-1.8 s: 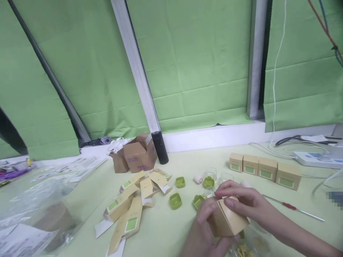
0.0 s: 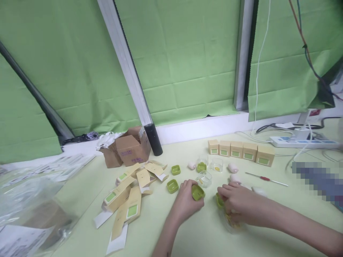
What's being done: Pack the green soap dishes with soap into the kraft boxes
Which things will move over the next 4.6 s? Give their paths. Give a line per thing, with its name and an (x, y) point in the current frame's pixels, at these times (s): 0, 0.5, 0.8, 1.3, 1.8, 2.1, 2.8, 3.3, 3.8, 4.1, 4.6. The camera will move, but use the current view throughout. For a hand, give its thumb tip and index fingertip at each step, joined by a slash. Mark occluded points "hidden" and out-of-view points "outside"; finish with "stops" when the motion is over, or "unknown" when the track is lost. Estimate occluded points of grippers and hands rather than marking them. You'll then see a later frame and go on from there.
green soap dish: (198, 192) (199, 185) (203, 176) (201, 174) (204, 178) (205, 179) (207, 180) (206, 182) (204, 174) (194, 180) (188, 180)
small yellow loop: hidden hidden (227, 174) (205, 165) hidden hidden hidden hidden (197, 178) (189, 176) hidden
left hand: (202, 199)/(199, 187) (194, 179)/(200, 180) (198, 178)/(201, 175) (198, 178)/(201, 174) (203, 180)/(208, 181) (203, 181)/(206, 182) (208, 182)/(203, 187) (204, 181)/(195, 188) (195, 178)/(195, 183) (189, 174)/(188, 175) (184, 174)/(183, 176)
right hand: (234, 217)/(237, 223) (234, 212)/(234, 214) (225, 177)/(233, 175) (205, 165)/(200, 163) (206, 179)/(206, 186) (208, 182)/(208, 191) (207, 178)/(209, 183) (208, 192)/(200, 177) (203, 179)/(200, 172) (215, 158)/(213, 160) (230, 181)/(232, 178)

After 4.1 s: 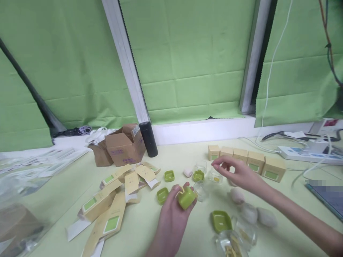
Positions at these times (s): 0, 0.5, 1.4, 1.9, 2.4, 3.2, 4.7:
green soap dish: (186, 198) (181, 195) (197, 195) (201, 209) (198, 216) stops
pale pink soap: (237, 195) (234, 198) (202, 186) (200, 202) (201, 212) (202, 216) (195, 215)
left hand: (182, 187)/(180, 188) (176, 186)/(175, 188) (190, 194)/(194, 185) (191, 194)/(201, 193) unknown
right hand: (215, 169)/(212, 171) (230, 198)/(234, 195) (203, 190)/(200, 179) (204, 208)/(193, 196) (205, 215)/(191, 205) (204, 217)/(192, 214) (214, 218)/(208, 221)

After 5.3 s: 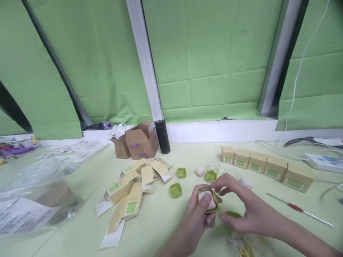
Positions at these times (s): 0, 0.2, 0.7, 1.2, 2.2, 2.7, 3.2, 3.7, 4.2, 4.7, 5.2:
green soap dish: (210, 203) (213, 203) (254, 152) (214, 200) (211, 204) (209, 204) (211, 202) (226, 163) (220, 167) (215, 176) hidden
small yellow loop: hidden hidden (268, 156) hidden hidden hidden hidden (232, 161) (224, 164) (217, 179) hidden
pale pink soap: (207, 200) (212, 201) (244, 157) hidden hidden hidden hidden (219, 163) hidden hidden hidden
clear plastic lid: (211, 190) (212, 190) (214, 190) (206, 205) (206, 208) (206, 210) (207, 208) (215, 164) hidden hidden hidden
kraft box with green label: (160, 168) (160, 168) (160, 168) (160, 168) (160, 168) (162, 173) (184, 183) (229, 204) (222, 210) (211, 197) (198, 185)
left hand: (210, 194)/(212, 192) (197, 186)/(207, 187) (219, 202)/(211, 181) (223, 220)/(207, 196) (222, 226)/(207, 200) (174, 156)/(170, 154) unknown
right hand: (223, 214)/(212, 198) (217, 211)/(213, 194) (254, 152)/(245, 143) (215, 210)/(203, 193) (218, 215)/(203, 207) (218, 215)/(200, 200) (219, 212)/(206, 202) (229, 164)/(217, 156) (221, 172)/(216, 168) (221, 181)/(211, 174) (209, 221)/(195, 209)

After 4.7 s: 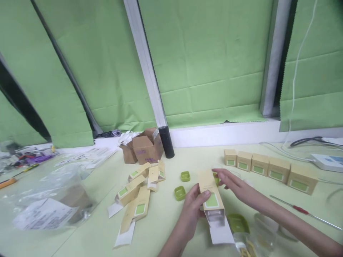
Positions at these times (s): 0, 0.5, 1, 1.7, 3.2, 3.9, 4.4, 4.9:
kraft box with green label: (211, 197) (199, 185) (200, 186) (205, 193) (204, 144) (219, 156) stops
clear tub of yellow loops: (246, 247) (246, 247) (246, 247) (246, 247) (246, 247) (246, 247) (229, 229) (227, 231)
left hand: (210, 192)/(211, 183) (197, 184)/(200, 179) (197, 185)/(199, 176) (208, 194)/(202, 177) (204, 202)/(196, 186) outside/(226, 224) (235, 255)/(226, 223) (233, 256)/(225, 225)
right hand: (220, 182)/(212, 176) (210, 220)/(197, 209) (210, 210)/(204, 207) (211, 207)/(209, 180) (208, 146)/(205, 141) (231, 213)/(233, 218) (235, 225)/(234, 226) (238, 219)/(231, 225)

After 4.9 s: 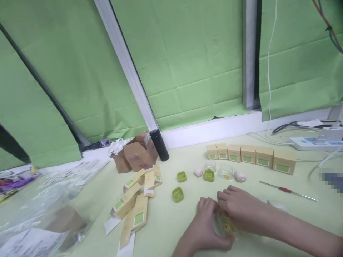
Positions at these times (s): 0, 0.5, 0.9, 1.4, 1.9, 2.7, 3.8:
green soap dish: (178, 194) (177, 195) (205, 189) (212, 190) (213, 190) (216, 192) (217, 205)
small yellow loop: hidden (216, 179) (214, 185) hidden hidden hidden (207, 202)
left hand: (233, 247)/(223, 219) (181, 201)/(177, 188) (214, 199)/(199, 187) (210, 195)/(209, 187) (218, 201)/(214, 188) (213, 196)/(214, 193) (213, 203)/(213, 200)
right hand: (234, 211)/(228, 218) (218, 181)/(217, 182) (214, 184)/(213, 184) (213, 189)/(211, 188) (213, 189)/(213, 192) (215, 192)/(213, 197) (219, 215)/(207, 195)

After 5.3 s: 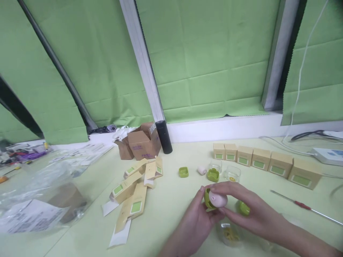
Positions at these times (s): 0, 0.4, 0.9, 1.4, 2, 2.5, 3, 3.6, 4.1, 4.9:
green soap dish: (210, 199) (211, 211) (213, 212) (214, 220) (214, 223) (216, 224) (212, 213) (215, 222) (215, 216) (284, 168)
pale pink soap: (218, 198) (217, 205) (217, 203) (222, 215) (219, 219) (222, 221) (211, 207) (213, 218) (214, 213) (273, 165)
left hand: (205, 187)/(217, 187) (205, 189)/(221, 191) (208, 198)/(216, 197) (212, 211)/(220, 207) (212, 217)/(217, 215) (217, 221)/(219, 218) (206, 195)/(220, 202) (224, 214)/(219, 208) (220, 207)/(218, 201) (192, 175)/(179, 158)
right hand: (224, 207)/(210, 191) (223, 215)/(208, 197) (224, 215)/(211, 195) (220, 226)/(210, 212) (222, 227)/(208, 220) (224, 230)/(211, 225) (224, 225)/(211, 191) (234, 222)/(224, 223) (231, 218)/(228, 220) (274, 174)/(272, 156)

